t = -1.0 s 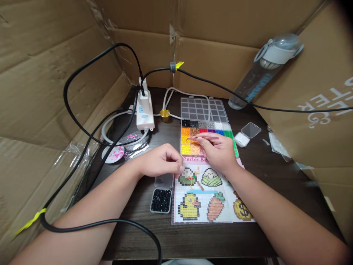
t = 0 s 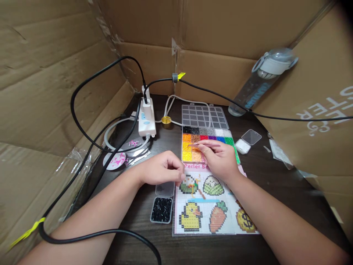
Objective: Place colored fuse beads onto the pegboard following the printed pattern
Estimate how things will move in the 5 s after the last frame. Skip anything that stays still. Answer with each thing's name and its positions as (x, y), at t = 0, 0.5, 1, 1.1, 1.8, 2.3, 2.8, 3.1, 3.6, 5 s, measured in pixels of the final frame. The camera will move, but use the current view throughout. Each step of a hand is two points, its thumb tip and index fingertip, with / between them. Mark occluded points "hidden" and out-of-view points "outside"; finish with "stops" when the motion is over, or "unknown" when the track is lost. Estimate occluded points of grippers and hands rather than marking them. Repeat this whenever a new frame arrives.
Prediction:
pink tweezers: (205, 145) (205, 144) (234, 140) (247, 142) (229, 163) (232, 160) (228, 160) (218, 166) stops
right hand: (198, 145)/(195, 145) (198, 145)/(195, 145) (227, 134)/(222, 136) (238, 137)/(232, 139) (228, 159)/(223, 164) (233, 156)/(229, 159) (232, 156)/(228, 161) (219, 163)/(216, 166) (217, 165)/(214, 168) (220, 162)/(217, 162)

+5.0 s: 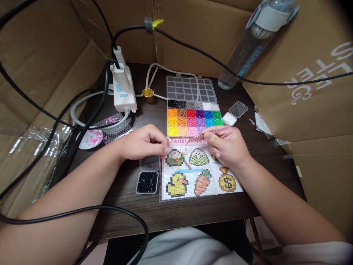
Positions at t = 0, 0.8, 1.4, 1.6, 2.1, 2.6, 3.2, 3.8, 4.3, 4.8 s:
pink tweezers: (202, 135) (196, 145) (196, 145) (196, 145) (214, 127) (234, 110) (194, 112) (188, 117) stops
right hand: (203, 133)/(200, 135) (189, 149)/(187, 150) (190, 148)/(187, 150) (189, 149)/(187, 150) (213, 124)/(211, 127) (238, 104)/(234, 108) (183, 113)/(183, 115) (179, 117)/(176, 118) stops

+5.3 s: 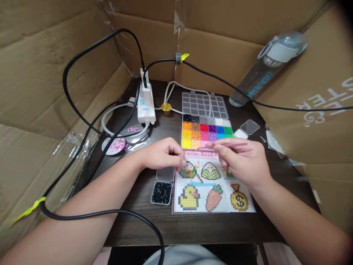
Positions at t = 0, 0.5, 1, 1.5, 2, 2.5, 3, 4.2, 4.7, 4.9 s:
pink tweezers: (223, 146) (215, 163) (214, 162) (215, 161) (211, 129) (205, 131) (208, 131) (212, 160) stops
right hand: (213, 145)/(210, 145) (207, 163)/(203, 165) (206, 164)/(202, 165) (208, 162)/(204, 163) (201, 127)/(200, 128) (196, 130)/(194, 131) (200, 127)/(197, 129) (206, 160)/(203, 162) (203, 162)/(200, 163) (202, 163)/(199, 164)

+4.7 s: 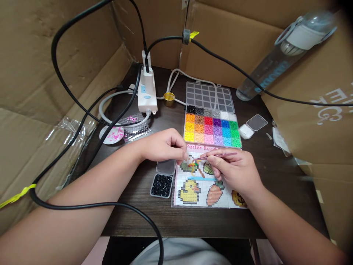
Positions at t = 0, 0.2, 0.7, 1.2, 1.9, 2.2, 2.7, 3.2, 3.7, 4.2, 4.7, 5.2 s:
pink tweezers: (215, 155) (215, 155) (215, 155) (248, 127) (233, 117) (232, 119) (229, 124) (227, 127) outside (261, 130) (268, 131) (265, 128)
right hand: (206, 156)/(203, 157) (205, 157)/(201, 157) (206, 156)/(202, 157) (243, 122)/(239, 126) (231, 111)/(228, 120) (230, 114)/(227, 124) (223, 121)/(218, 122) (219, 125)/(216, 127) outside (257, 128)/(253, 126) (263, 128)/(262, 128) (262, 127)/(258, 124)

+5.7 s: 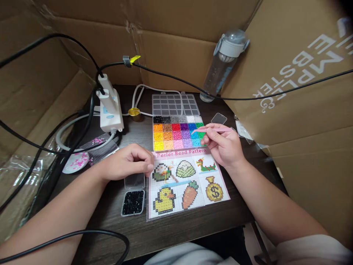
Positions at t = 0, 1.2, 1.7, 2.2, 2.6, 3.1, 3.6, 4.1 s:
pink tweezers: (211, 130) (208, 133) (210, 131) (210, 131) (210, 131) (205, 127) (181, 133) (174, 136)
left hand: (155, 168)/(147, 180) (155, 171)/(147, 180) (155, 171)/(147, 180) (149, 183)/(154, 178) (144, 180)/(149, 183) (147, 175)/(148, 179) (148, 175)/(147, 178) (149, 174)/(147, 179)
right hand: (206, 129)/(206, 128) (203, 131)/(203, 132) (203, 132)/(204, 132) (204, 131)/(204, 132) (204, 132)/(203, 133) (196, 128)/(194, 130) (172, 134)/(170, 135) (165, 136)/(165, 136)

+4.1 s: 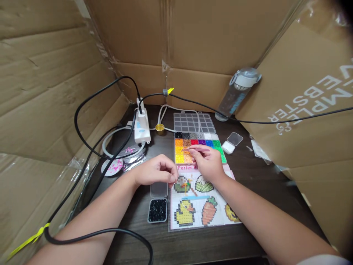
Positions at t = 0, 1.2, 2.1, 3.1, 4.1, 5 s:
pink tweezers: (196, 149) (196, 151) (233, 142) (228, 154) stops
right hand: (189, 149)/(188, 149) (189, 149)/(189, 150) (228, 140)/(226, 141) (223, 153)/(221, 155) (225, 150)/(223, 153) (225, 150)/(223, 154)

